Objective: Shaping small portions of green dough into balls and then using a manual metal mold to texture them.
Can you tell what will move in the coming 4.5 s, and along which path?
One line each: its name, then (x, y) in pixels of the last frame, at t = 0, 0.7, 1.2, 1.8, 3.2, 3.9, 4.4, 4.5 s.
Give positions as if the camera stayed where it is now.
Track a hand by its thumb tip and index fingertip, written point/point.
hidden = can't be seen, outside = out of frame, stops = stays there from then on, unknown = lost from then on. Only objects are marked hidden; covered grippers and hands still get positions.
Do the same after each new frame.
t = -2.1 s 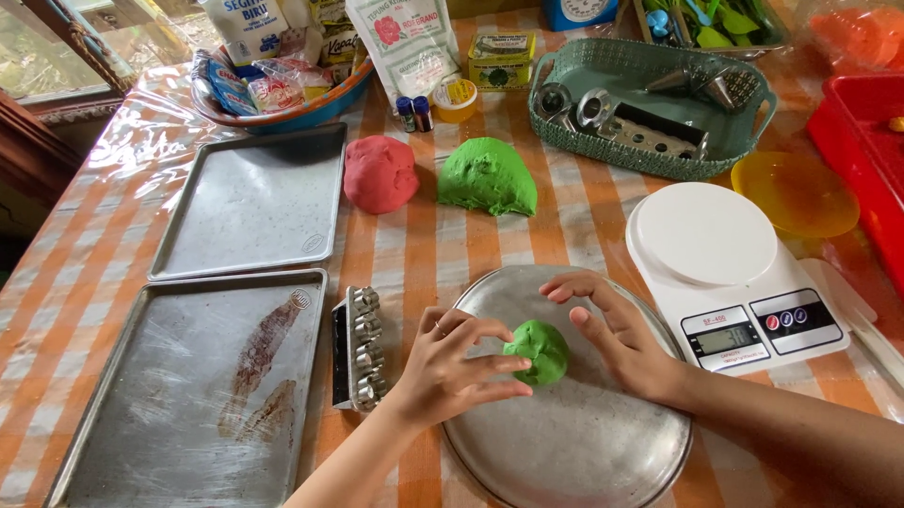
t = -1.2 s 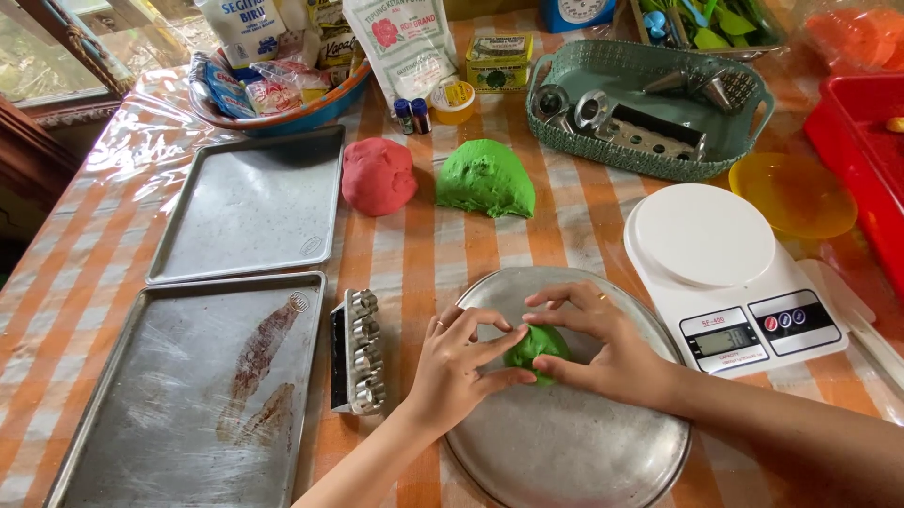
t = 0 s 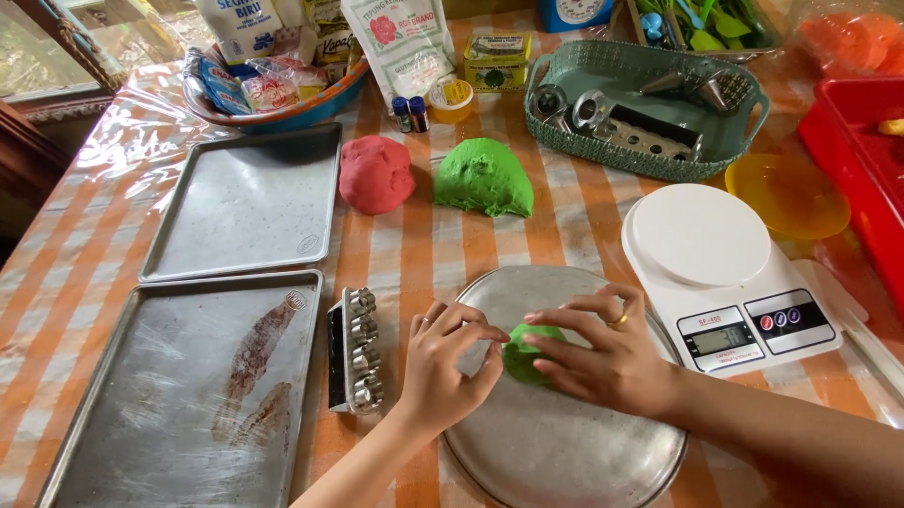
left hand: (497, 344)/(507, 344) (529, 374)/(530, 352) (510, 356)/(511, 341) (521, 350)/(520, 352) (537, 379)/(516, 317) stops
right hand: (534, 358)/(526, 336) (535, 368)/(536, 347) (545, 396)/(539, 359) (549, 366)/(542, 337) (543, 356)/(548, 343) (552, 382)/(539, 358) (539, 376)/(531, 360) (533, 371)/(534, 359)

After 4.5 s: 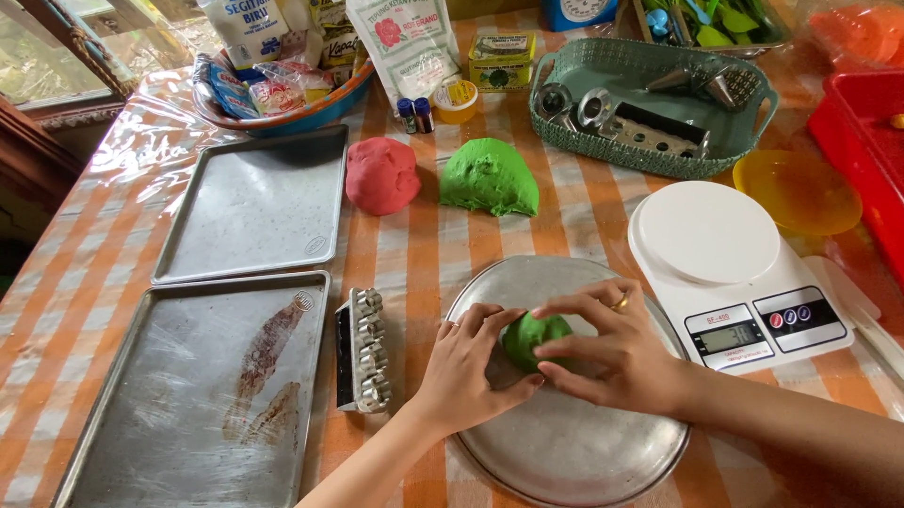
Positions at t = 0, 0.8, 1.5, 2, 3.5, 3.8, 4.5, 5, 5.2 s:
small green dough ball: (537, 341) (538, 341) (577, 341) (551, 348) (554, 355) (549, 345) (557, 352) stops
left hand: (537, 381)/(520, 314) (538, 379)/(520, 310) (546, 392)/(516, 300) (528, 378)/(509, 302) (535, 386)/(546, 326) stops
right hand: (538, 370)/(539, 359) (556, 365)/(542, 328) (573, 361)/(542, 321) (541, 452)/(505, 348) (557, 393)/(563, 352) (542, 377)/(543, 373) (558, 343)/(537, 320) (547, 351)/(546, 349) (550, 324)/(536, 337)

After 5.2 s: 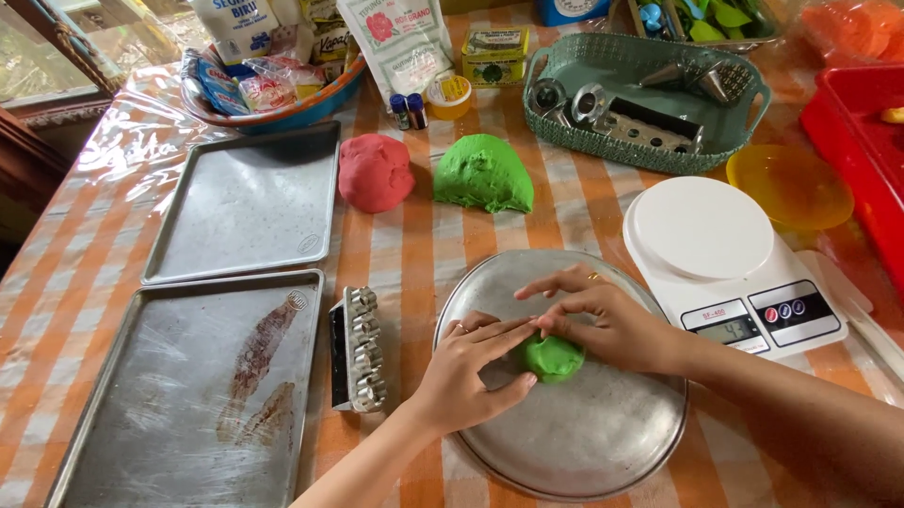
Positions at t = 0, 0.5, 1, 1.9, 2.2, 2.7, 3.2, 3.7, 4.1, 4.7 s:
left hand: (532, 376)/(538, 324) (533, 377)/(539, 326) (530, 378)/(531, 315) (498, 342)/(511, 304) (497, 339)/(509, 301) (498, 346)/(510, 306) (499, 346)/(511, 309) stops
right hand: (543, 323)/(530, 336) (576, 321)/(554, 317) (557, 339)/(544, 332) (536, 320)/(529, 333) (538, 330)/(521, 313) (573, 324)/(563, 323) (563, 328)/(561, 332) (573, 369)/(559, 341) (572, 373)/(561, 362) (560, 368)/(562, 362)

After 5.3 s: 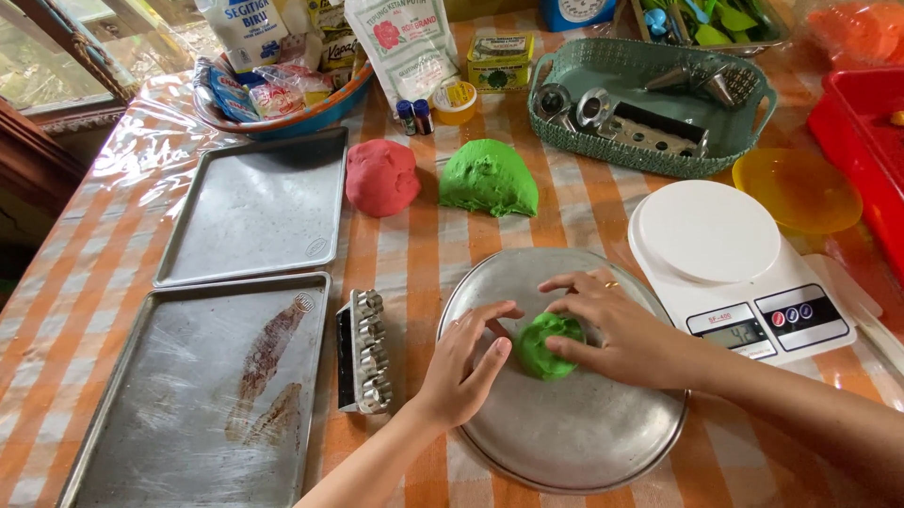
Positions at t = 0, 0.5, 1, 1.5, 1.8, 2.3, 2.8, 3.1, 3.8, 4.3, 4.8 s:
small green dough ball: (549, 346) (570, 342) (562, 340) (565, 376) (568, 383) (541, 319) (541, 323) (537, 324) (541, 325) (543, 323) (597, 350)
right hand: (546, 345)/(540, 325) (558, 363)/(544, 295) (570, 318)/(525, 298) (567, 426)/(507, 327) (568, 420)/(518, 356) (560, 348)/(534, 293) (554, 318)/(546, 286) (549, 322)/(541, 315) (548, 327)/(539, 324) (562, 296)/(545, 255) (578, 387)/(574, 354)

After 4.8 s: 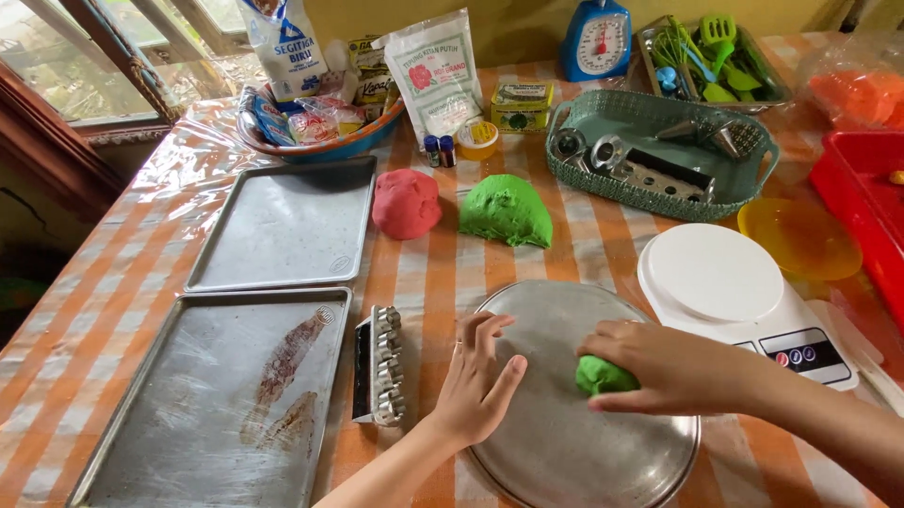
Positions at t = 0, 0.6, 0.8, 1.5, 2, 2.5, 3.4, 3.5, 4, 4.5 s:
small green dough ball: (605, 375) (608, 381) (560, 346) (586, 351) (616, 392) (606, 400) (585, 414) (605, 417) (606, 376) (606, 342)
left hand: (518, 359)/(514, 324) (536, 367)/(517, 318) (548, 371)/(505, 306) (557, 395)/(512, 311) (558, 393)/(516, 314) (557, 406)/(515, 311) (550, 392)/(514, 313) stops
right hand: (586, 409)/(583, 379) (612, 377)/(574, 341) (530, 319)/(522, 292) (583, 325)/(563, 298) (631, 434)/(601, 411) (537, 413)/(518, 371) (582, 476)/(557, 458) (623, 484)/(583, 446) (530, 402)/(541, 373) (594, 338)/(577, 307)

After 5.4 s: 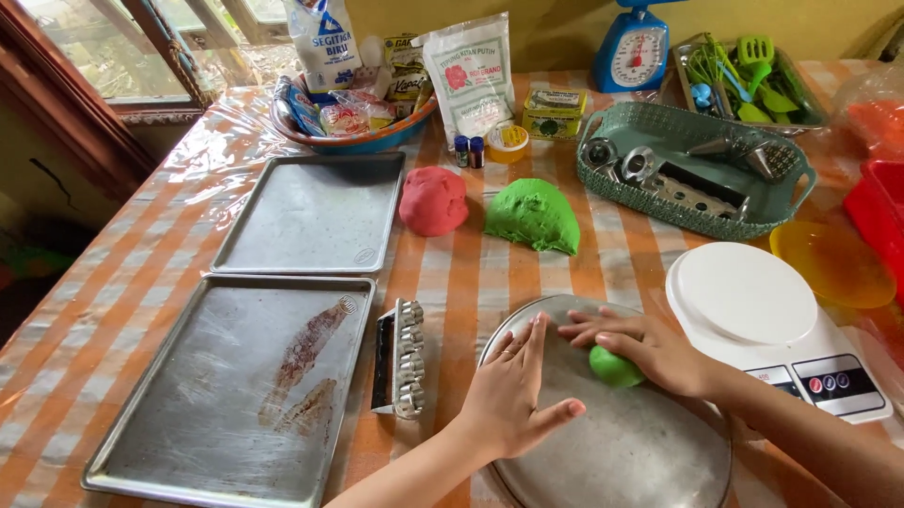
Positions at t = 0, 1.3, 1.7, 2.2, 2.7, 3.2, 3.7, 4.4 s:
small green dough ball: (616, 364) (627, 398) (604, 373) (604, 381) (586, 364) (631, 376) (607, 398) hidden
left hand: (584, 406)/(542, 317) (582, 400)/(545, 322) (579, 396)/(545, 322) (575, 391)/(546, 322) (569, 385)/(542, 317) (573, 391)/(543, 318) (572, 402)/(542, 315) (573, 398)/(543, 318)
right hand: (598, 337)/(568, 346) (614, 434)/(601, 393) (587, 409)/(570, 342) (583, 394)/(557, 341) (545, 358)/(540, 311) (643, 379)/(610, 345) (579, 468)/(570, 444) (584, 452)/(564, 432)

